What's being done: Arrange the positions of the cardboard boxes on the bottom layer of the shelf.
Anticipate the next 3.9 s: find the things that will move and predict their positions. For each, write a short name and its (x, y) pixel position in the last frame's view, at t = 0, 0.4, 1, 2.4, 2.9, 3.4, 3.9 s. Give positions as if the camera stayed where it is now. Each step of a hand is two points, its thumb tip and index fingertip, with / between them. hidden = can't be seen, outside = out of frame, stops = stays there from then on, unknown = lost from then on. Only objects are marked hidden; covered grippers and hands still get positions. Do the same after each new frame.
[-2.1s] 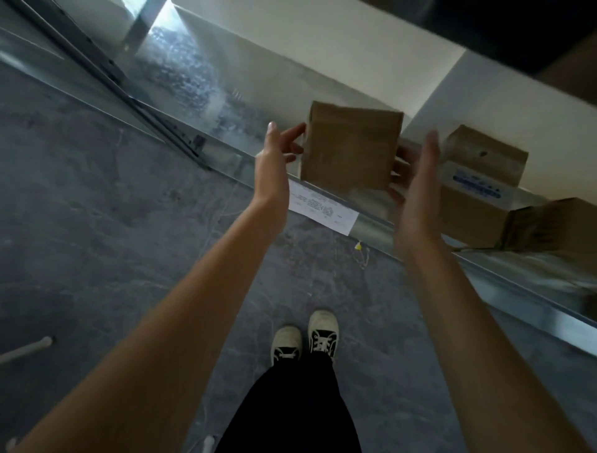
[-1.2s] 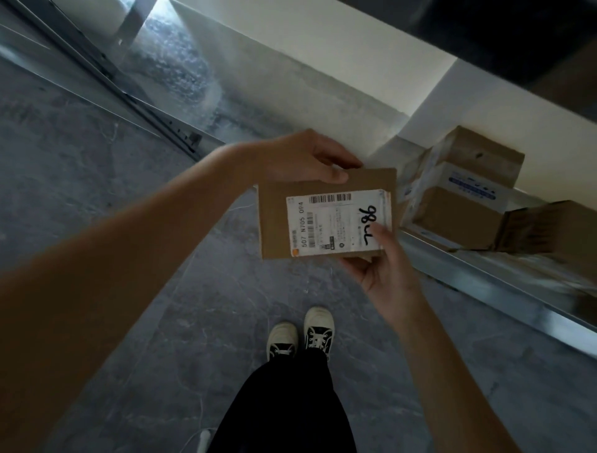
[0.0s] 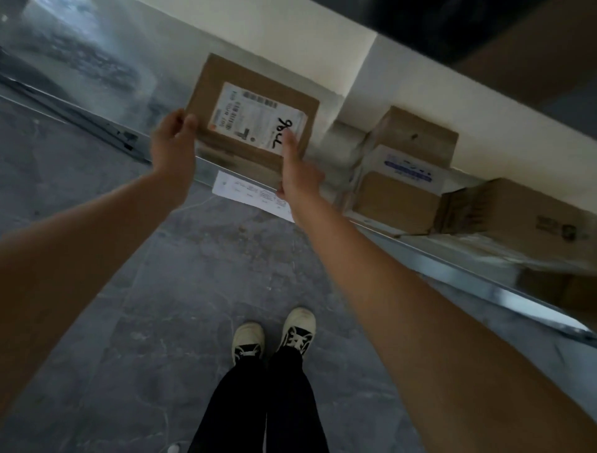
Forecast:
cardboard box with blue-printed tape: (404, 171) (404, 171) (410, 189) (386, 251) (369, 178) (350, 166) (323, 164)
long cardboard box with black logo: (527, 222) (527, 222) (527, 222) (527, 222) (527, 222) (527, 222) (536, 234)
left hand: (195, 122)/(199, 121) (357, 157)/(352, 165) (364, 172)/(386, 178) (330, 250)/(352, 217) (350, 191)/(336, 141) (405, 193)/(412, 156) (494, 233)/(493, 237)
right hand: (280, 122)/(285, 166) (454, 187)/(467, 197) (454, 207)/(455, 198) (442, 300)/(417, 277) (434, 213)/(398, 216) (465, 212)/(450, 215) outside/(575, 257)

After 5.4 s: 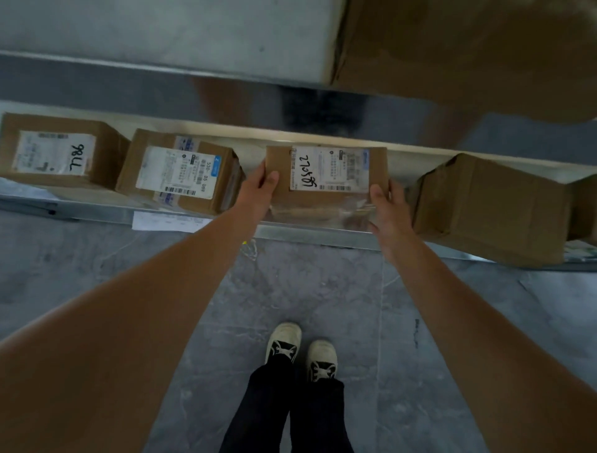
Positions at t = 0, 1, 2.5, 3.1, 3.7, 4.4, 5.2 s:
long cardboard box with black logo: (326, 177) (284, 171) stops
large cardboard box with handwritten Chinese label: (493, 210) (430, 196) (442, 185) (469, 194) (496, 197) stops
small printed cardboard box: (585, 207) (585, 207) (585, 207) (585, 207) (592, 211) outside outside
left hand: (276, 173)/(272, 159) (462, 202)/(432, 189) (453, 200)/(444, 169) (550, 167)/(519, 142) (595, 237)/(584, 227) outside outside/(582, 240)
right hand: (373, 185)/(378, 175) (550, 239)/(564, 239) (521, 226)/(547, 187) outside outside outside outside

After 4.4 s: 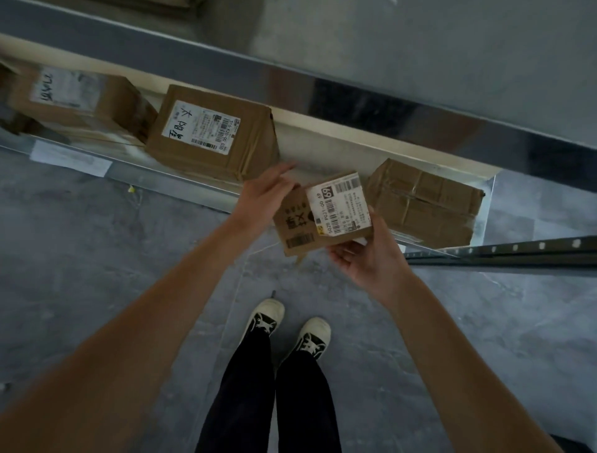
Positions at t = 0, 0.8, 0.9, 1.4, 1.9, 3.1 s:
small printed cardboard box: (324, 214) (318, 189) (317, 175) (328, 170) stops
left hand: (293, 178)/(301, 164) (294, 198)/(294, 193) (298, 200)/(291, 184) (372, 200)/(366, 195) (370, 170)/(390, 176) (378, 201)/(376, 189)
right hand: (361, 209)/(338, 221) (328, 183)/(321, 190) (326, 176)/(321, 185) (470, 210)/(495, 218) (519, 221)/(487, 222) (458, 239)/(462, 225)

